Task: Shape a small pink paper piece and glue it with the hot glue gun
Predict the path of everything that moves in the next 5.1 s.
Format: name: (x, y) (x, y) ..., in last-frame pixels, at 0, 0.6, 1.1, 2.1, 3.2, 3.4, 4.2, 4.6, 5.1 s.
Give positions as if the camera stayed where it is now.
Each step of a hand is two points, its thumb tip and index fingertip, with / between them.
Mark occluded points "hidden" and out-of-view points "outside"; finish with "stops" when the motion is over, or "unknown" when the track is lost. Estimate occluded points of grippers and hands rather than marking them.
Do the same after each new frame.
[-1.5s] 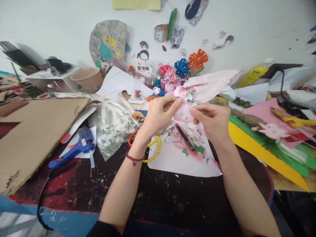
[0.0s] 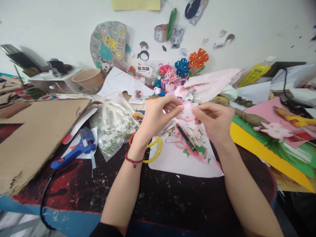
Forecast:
right hand: (192, 109)/(193, 112) (191, 109)/(193, 113) (192, 109)/(194, 112) (192, 109)/(193, 112) (192, 110)/(193, 110) (191, 110)/(192, 108) (189, 112)/(190, 113) (187, 114)/(188, 113) (187, 114)/(188, 113)

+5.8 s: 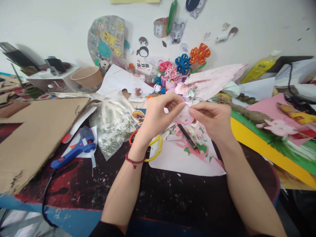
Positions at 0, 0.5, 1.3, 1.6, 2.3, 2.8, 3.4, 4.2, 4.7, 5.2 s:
left hand: (185, 104)/(184, 108) (184, 103)/(183, 106) (184, 103)/(183, 106) (185, 103)/(184, 105) (186, 104)/(184, 107) (187, 105)/(186, 107) (188, 105)/(186, 108) (192, 106)/(188, 110) (188, 103)/(185, 108) (184, 100)/(182, 105)
right hand: (189, 111)/(190, 110) (191, 112)/(191, 109) (190, 110)/(191, 111) (191, 109)/(191, 112) (191, 109)/(192, 111) (189, 110)/(191, 110) (191, 108)/(191, 111) (191, 108)/(190, 111) (192, 111)/(193, 109) (189, 116)/(188, 120)

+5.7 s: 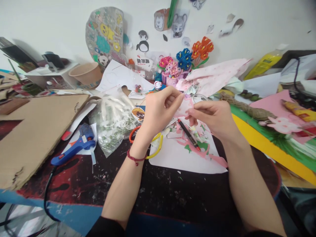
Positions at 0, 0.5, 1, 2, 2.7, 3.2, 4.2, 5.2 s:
small pink paper cutout: (186, 107) (187, 105) (188, 104) (190, 105) (190, 106) (193, 109) (194, 113) (194, 109)
left hand: (184, 96)/(181, 101) (185, 96)/(183, 99) (184, 94)/(182, 97) (187, 95)/(184, 100) (189, 95)/(184, 99) (193, 100)/(189, 102) (196, 102)/(190, 107) (195, 99)/(192, 98)
right hand: (188, 111)/(188, 116) (191, 108)/(191, 115) (187, 113)/(184, 119) (182, 116)/(183, 119) (193, 111)/(192, 118) (195, 107)/(195, 116) (195, 105)/(192, 108) (199, 102)/(197, 108)

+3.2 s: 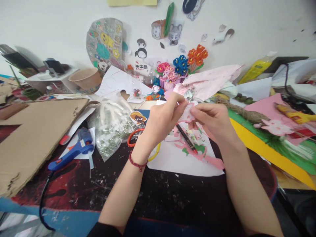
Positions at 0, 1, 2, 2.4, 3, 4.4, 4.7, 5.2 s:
small pink paper cutout: (188, 113) (190, 117) (189, 113) (189, 114) (191, 114) (188, 109) (187, 110) (128, 125)
blue hot glue gun: (76, 149) (76, 149) (76, 149) (76, 149) (76, 149) (76, 149) (82, 148) (88, 152)
left hand: (187, 104)/(184, 106) (191, 106)/(186, 111) (189, 104)/(187, 103) (189, 106)/(193, 101) (192, 106)/(196, 106) (106, 144)/(105, 139) (76, 158)/(69, 147) (75, 163)/(73, 150)
right hand: (190, 111)/(191, 119) (190, 109)/(188, 112) (194, 107)/(192, 112) (193, 108)/(190, 112) (196, 107)/(192, 112) (195, 105)/(192, 106) (194, 104)/(192, 106) (132, 116)/(131, 120)

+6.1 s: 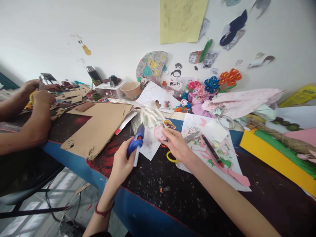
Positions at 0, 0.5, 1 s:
blue hot glue gun: (136, 142) (137, 152) (140, 165)
right hand: (163, 128)/(164, 136) (170, 136)/(167, 137) (171, 139)/(166, 137)

